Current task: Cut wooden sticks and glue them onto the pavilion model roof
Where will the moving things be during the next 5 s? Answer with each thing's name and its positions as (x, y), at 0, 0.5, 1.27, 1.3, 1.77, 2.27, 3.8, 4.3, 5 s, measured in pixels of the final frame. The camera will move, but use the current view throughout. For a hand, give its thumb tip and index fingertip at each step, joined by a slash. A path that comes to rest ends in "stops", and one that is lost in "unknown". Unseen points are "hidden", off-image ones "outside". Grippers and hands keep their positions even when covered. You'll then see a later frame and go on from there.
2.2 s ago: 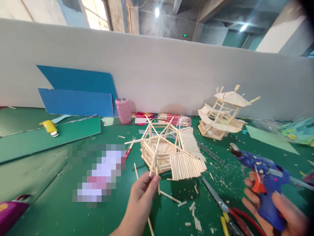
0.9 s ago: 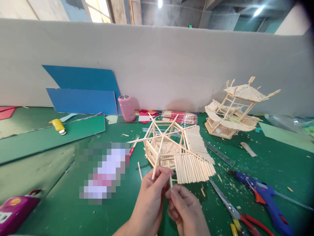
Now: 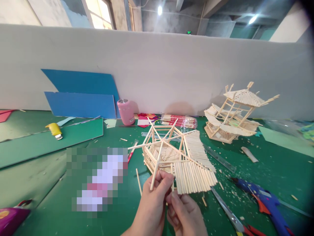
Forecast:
left hand: (175, 174)/(171, 184) (174, 173)/(171, 183) (175, 173)/(172, 182) (175, 172)/(172, 182) (175, 172)/(173, 182) (175, 173)/(171, 182) (175, 172)/(173, 170) (177, 175)/(172, 167) (162, 194)/(162, 186)

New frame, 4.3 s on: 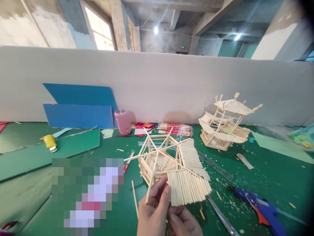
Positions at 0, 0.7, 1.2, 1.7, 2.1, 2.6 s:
medium-length wooden stick: hidden (170, 227) (170, 227) (171, 235) outside outside
left hand: (172, 185)/(168, 178) (157, 207)/(158, 198) outside/(151, 232) (159, 227)/(159, 233) outside outside

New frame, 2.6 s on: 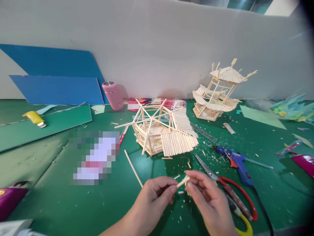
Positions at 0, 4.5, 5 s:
medium-length wooden stick: (179, 186) (153, 155) (155, 155)
left hand: (177, 187)/(182, 195) (158, 142)/(160, 152) (160, 143)/(162, 151)

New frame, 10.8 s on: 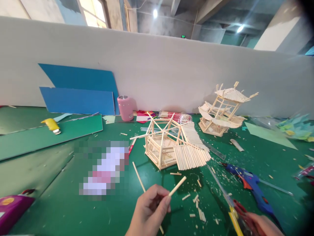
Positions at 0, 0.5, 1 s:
medium-length wooden stick: (171, 193) (167, 187) (168, 191)
scissors with red and yellow handles: hidden (215, 226) (198, 217)
left hand: (170, 197)/(171, 204) (166, 191)/(165, 199) (168, 195)/(166, 201)

